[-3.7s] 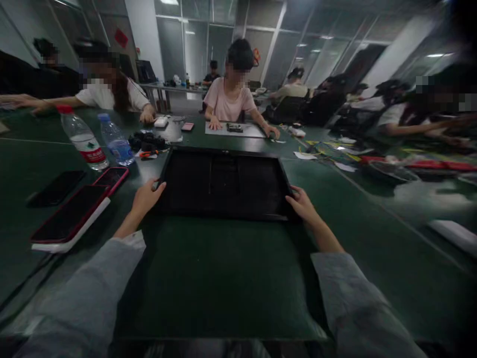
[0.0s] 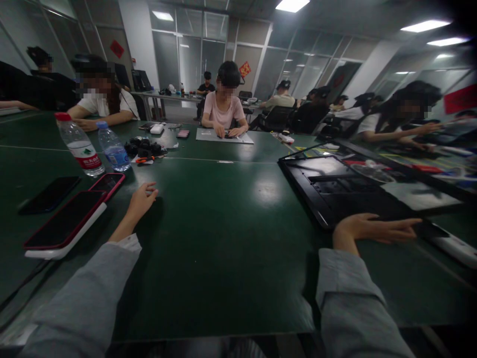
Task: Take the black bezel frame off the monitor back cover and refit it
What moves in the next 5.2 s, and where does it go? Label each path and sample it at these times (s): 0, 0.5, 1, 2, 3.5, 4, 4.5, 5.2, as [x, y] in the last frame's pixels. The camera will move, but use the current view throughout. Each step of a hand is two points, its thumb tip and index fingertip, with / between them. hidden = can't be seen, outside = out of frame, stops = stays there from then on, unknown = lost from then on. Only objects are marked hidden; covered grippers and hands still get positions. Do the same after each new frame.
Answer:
black bezel frame: hidden [331, 159] [285, 172] [217, 190] [218, 180] [219, 156] [218, 147] [224, 179]
black monitor back cover: [344, 191] [344, 191] [344, 191] [344, 191] [340, 194] [291, 186] [251, 179] [223, 182]
left hand: [157, 192]/[155, 185] [157, 191]/[156, 185] [158, 185]/[151, 178] [158, 194]/[156, 196] [178, 203]/[171, 201] [174, 191]/[169, 191] [171, 189]/[165, 189] [181, 202]/[175, 197]

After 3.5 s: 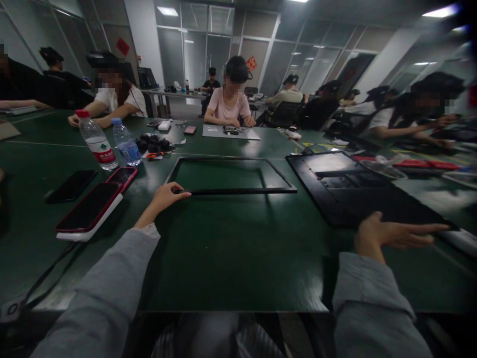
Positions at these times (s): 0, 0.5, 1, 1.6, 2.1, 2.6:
black bezel frame: [227, 173] [228, 149] [228, 140] [233, 171] [231, 173] [229, 176]
black monitor back cover: [349, 186] [300, 178] [259, 172] [232, 174] stops
left hand: [188, 194]/[182, 192] [186, 182]/[180, 183] [183, 180]/[176, 181] [191, 194]/[185, 189] [192, 199]/[187, 194] [179, 182]/[176, 175]

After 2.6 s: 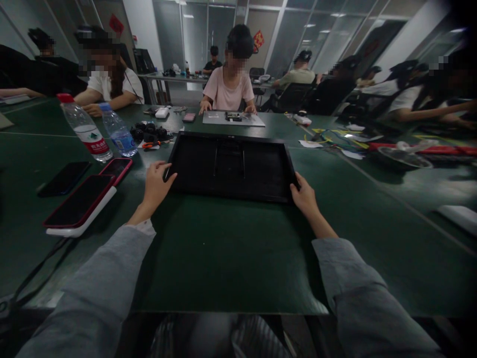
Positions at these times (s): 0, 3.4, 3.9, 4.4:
black bezel frame: [230, 166] hidden hidden [282, 140]
black monitor back cover: [230, 167] [349, 176] stops
left hand: [175, 174]/[172, 166] [154, 171]/[152, 170] [159, 172]/[157, 173] [163, 169]/[157, 165]

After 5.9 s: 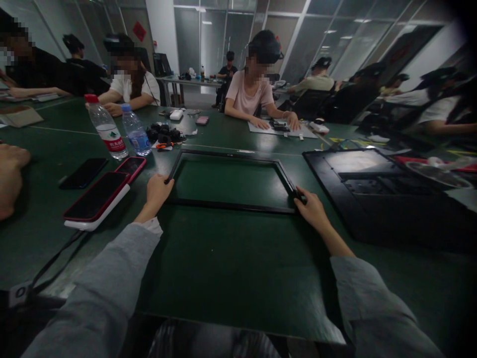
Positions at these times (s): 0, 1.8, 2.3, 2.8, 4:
black bezel frame: [230, 179] [233, 177] [238, 161] [247, 149] [240, 171]
black monitor back cover: [370, 191] hidden hidden [313, 170] [240, 176]
left hand: [173, 180]/[172, 180] [193, 195]/[184, 192] [192, 186]/[184, 186] [192, 182]/[184, 181] [197, 191]/[188, 185]

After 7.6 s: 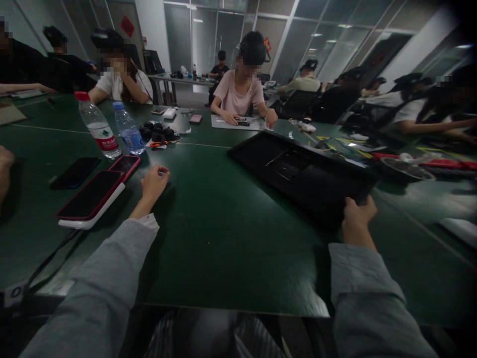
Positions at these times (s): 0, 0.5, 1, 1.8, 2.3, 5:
black bezel frame: hidden hidden [366, 179] [243, 154] [220, 164] [242, 148]
left hand: [168, 173]/[167, 171] [168, 174]/[166, 176] [168, 172]/[166, 174] [170, 165]/[162, 155] [164, 172]/[166, 172] [187, 180]/[179, 174]

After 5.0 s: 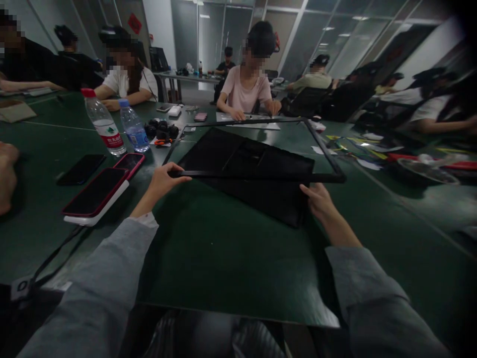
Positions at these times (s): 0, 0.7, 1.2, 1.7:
black bezel frame: [247, 146] [239, 161] [236, 170] [236, 171]
left hand: [191, 178]/[182, 173] [189, 189]/[182, 182] [187, 191]/[182, 184] unknown

